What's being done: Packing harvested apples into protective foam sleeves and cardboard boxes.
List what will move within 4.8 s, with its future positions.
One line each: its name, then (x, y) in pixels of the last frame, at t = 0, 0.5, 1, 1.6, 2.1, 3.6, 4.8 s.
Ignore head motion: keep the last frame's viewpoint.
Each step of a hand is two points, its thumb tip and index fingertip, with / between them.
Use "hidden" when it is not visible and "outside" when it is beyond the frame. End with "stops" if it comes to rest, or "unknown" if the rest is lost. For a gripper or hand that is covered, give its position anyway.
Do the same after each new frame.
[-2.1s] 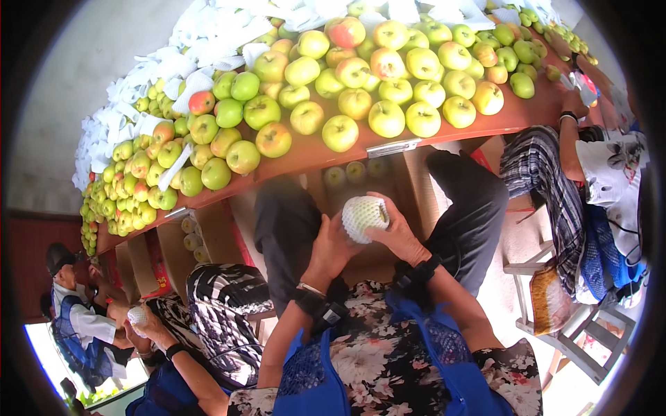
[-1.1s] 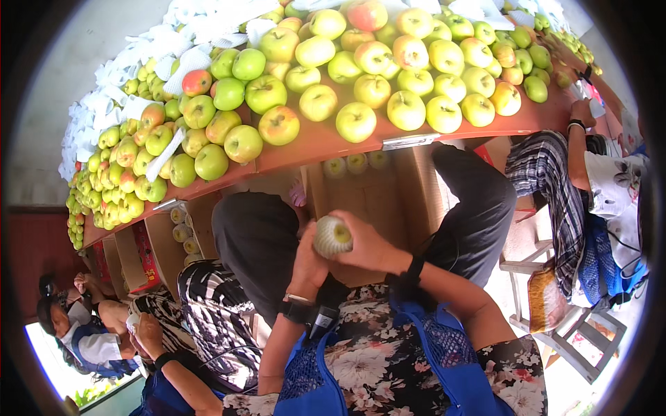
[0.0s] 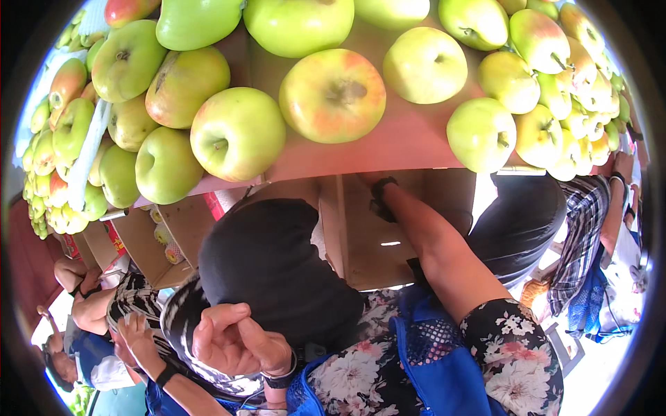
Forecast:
white foam net sleeve: hidden hidden hidden hidden hidden (377, 268) (403, 308)
left hand: (234, 323)/(188, 316) (267, 299)/(235, 301) (297, 272)/(268, 265) (307, 261)/(283, 253) (305, 261)/(278, 252) (341, 292)/(352, 252) (409, 314)/(407, 295)
right hand: (351, 155)/(355, 145) (353, 155)/(358, 139) (370, 241)/(365, 228) unknown

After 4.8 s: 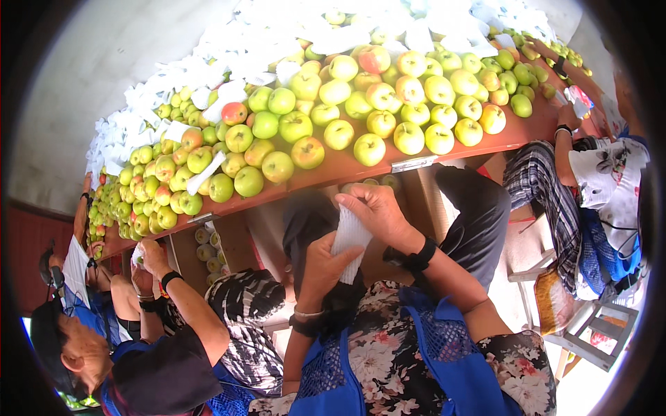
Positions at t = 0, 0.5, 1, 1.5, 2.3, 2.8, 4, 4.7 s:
white foam net sleeve: (351, 241) (340, 231) (351, 236) (362, 206) (317, 222) (342, 220) (316, 204) (336, 207)
left hand: (360, 251)/(358, 243) (350, 243)/(349, 238) (362, 253)/(360, 243) (333, 238)/(338, 217) (311, 236)/(303, 231) (350, 248)/(338, 242) (297, 235)/(325, 213) (315, 240)/(319, 230)
right hand: (340, 200)/(356, 209) (346, 197)/(347, 197) (342, 209)/(328, 206) (385, 162)/(368, 167) (329, 258)/(331, 225) (351, 223)/(355, 202) (346, 240)/(343, 209) (355, 230)/(351, 219)

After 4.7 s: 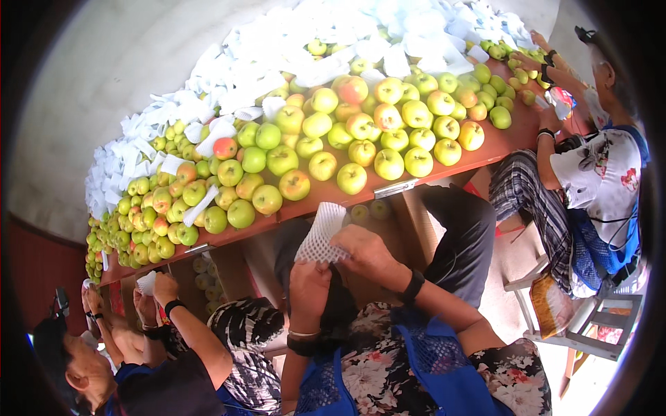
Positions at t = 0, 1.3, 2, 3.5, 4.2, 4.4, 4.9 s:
white foam net sleeve: (323, 235) (302, 251) (302, 257) (305, 265) (314, 263) (319, 266) (327, 223)
yellow-green apple: (352, 179) (352, 179) (355, 193) (332, 230) (335, 246) (338, 254) (354, 222)
left hand: (305, 267)/(308, 258) (272, 262)/(292, 240) (267, 269)/(294, 246) (278, 279)/(301, 246) (320, 283)/(318, 255) (323, 284)/(320, 260) (302, 265)/(271, 242)
right hand: (342, 255)/(337, 246) (352, 202)/(364, 168) (353, 206)/(359, 170) (344, 238)/(332, 206) (346, 269)/(324, 230) (348, 269)/(325, 236) (349, 247)/(350, 206)

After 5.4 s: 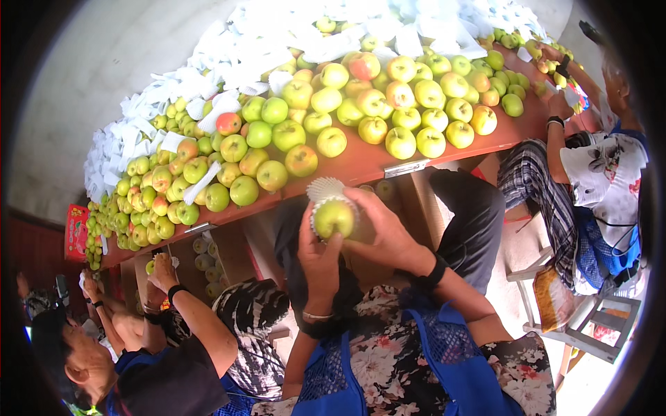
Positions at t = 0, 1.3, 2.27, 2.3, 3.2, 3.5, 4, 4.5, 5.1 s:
white foam net sleeve: (329, 200) (334, 196) (332, 206) (332, 206) (340, 251) (345, 258) (343, 255) (323, 253) (350, 240)
yellow-green apple: (334, 219) (332, 222) (336, 227) (338, 229) (340, 234) (344, 239) (336, 239) (321, 250) (341, 240)
left hand: (339, 234)/(314, 205) (346, 239)/(312, 211) (339, 236)/(315, 209) (339, 235)/(315, 207) (318, 250)/(336, 220) (329, 256)/(339, 225) (328, 245)/(334, 221) (349, 269)/(289, 216) (363, 267)/(311, 204)
right hand: (346, 238)/(345, 195) (345, 233)/(353, 209) (341, 242)/(334, 203) (342, 242)/(335, 204) (352, 269)/(336, 212) (346, 263)/(336, 223) (338, 240)/(330, 224) (362, 260)/(336, 225) (365, 254)/(345, 225)

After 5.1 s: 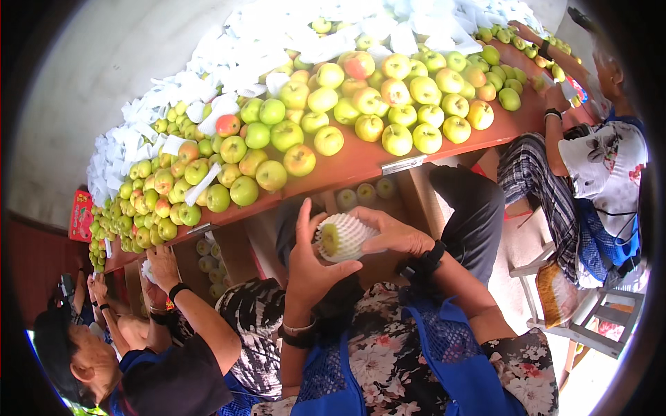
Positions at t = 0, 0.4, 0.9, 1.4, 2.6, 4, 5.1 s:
white foam net sleeve: (347, 237) (331, 231) (333, 236) (336, 242) (340, 249) (308, 237) (344, 234)
yellow-green apple: (337, 238) (320, 235) (323, 239) (334, 243) (338, 248) (308, 232) (344, 235)
left hand: (359, 264)/(307, 203) (320, 235)/(317, 215) (291, 232)/(314, 218) (312, 233)/(325, 218) (324, 258)/(326, 222) (281, 241)/(302, 212) (316, 226)/(341, 213)
right hand: (361, 251)/(341, 223) (363, 201)/(361, 181) (361, 231)/(353, 222) (344, 260)/(330, 222) (352, 219)/(348, 222) (334, 253)/(337, 241) (353, 224)/(347, 209)

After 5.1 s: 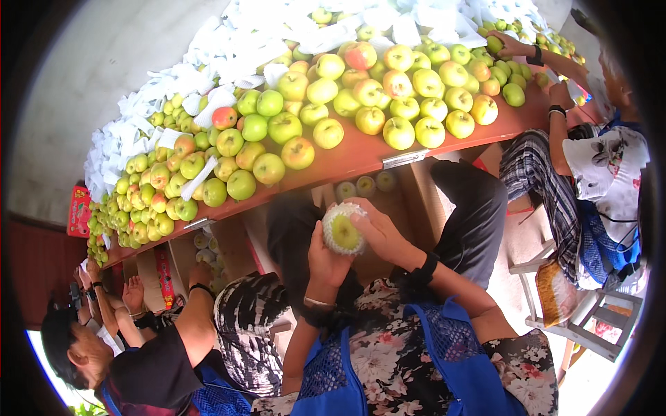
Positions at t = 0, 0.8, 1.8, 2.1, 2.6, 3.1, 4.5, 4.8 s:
white foam net sleeve: (344, 229) (351, 242) hidden hidden (365, 195) stops
yellow-green apple: (344, 230) (351, 242) hidden hidden (365, 195) stops
white foam net sleeve: hidden hidden hidden hidden hidden hidden (320, 53) (302, 58)
left hand: (315, 220)/(342, 207) (322, 239)/(329, 231) (256, 254)/(238, 242) (257, 258)/(238, 243) (255, 240)/(234, 228) (291, 227)/(278, 209) (313, 201)/(306, 182) (300, 215)/(302, 204)
right hand: (354, 219)/(348, 204) (357, 259)/(349, 225) (371, 221)/(374, 203) (372, 221)/(377, 206) (383, 217)/(383, 213) (355, 208)/(358, 217) (375, 41)/(377, 31) (337, 60)/(338, 38)

